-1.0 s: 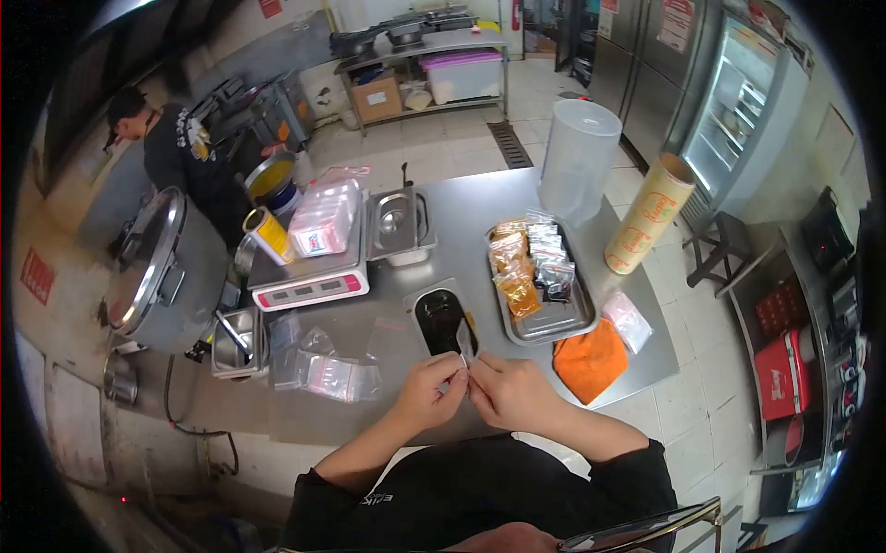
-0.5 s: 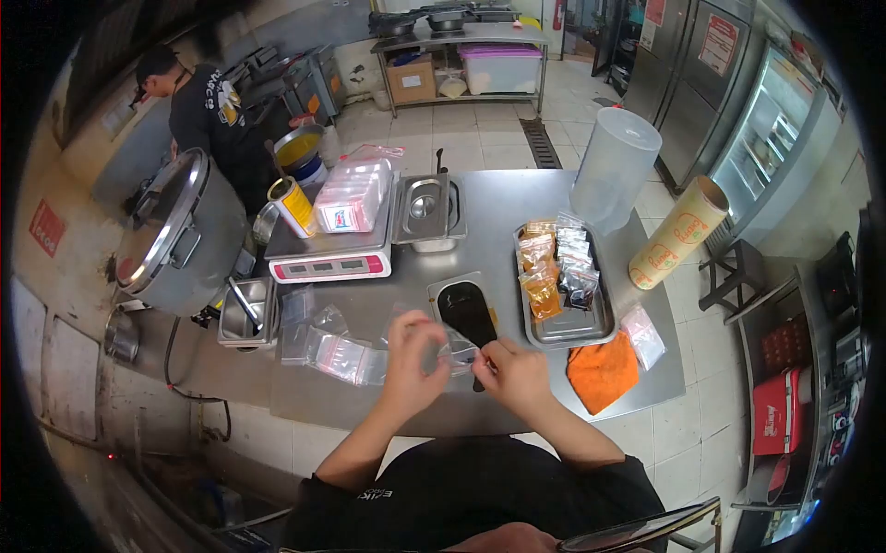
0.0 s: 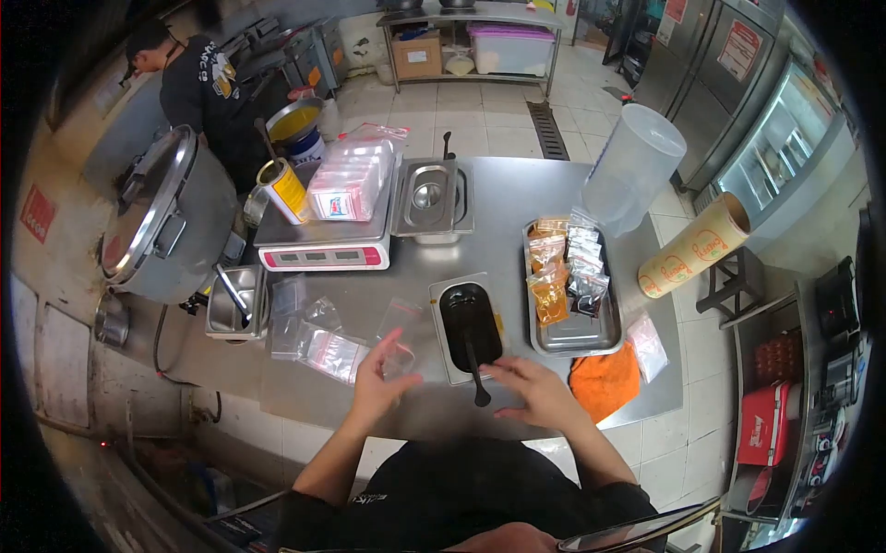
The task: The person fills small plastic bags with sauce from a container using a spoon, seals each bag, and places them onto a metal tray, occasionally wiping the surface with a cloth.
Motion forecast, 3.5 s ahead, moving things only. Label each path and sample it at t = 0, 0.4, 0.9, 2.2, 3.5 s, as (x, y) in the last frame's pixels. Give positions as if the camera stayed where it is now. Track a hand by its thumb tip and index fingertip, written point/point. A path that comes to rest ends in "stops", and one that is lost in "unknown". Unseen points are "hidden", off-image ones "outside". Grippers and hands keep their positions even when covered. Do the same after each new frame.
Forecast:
small clear plastic bag: (397, 359) (435, 354) (455, 343) (408, 338) (482, 312)
black long-handled spoon: (475, 371) (498, 354) (506, 346) (530, 343) (575, 287)
left hand: (420, 375)/(406, 342) (431, 342)/(442, 337) (454, 324)/(466, 322) (410, 334)/(418, 321) (502, 326)/(486, 289)
right hand: (499, 399)/(490, 366) (496, 360)/(493, 348) (530, 374)/(509, 361) (582, 333)/(579, 329) (645, 269)/(641, 259)

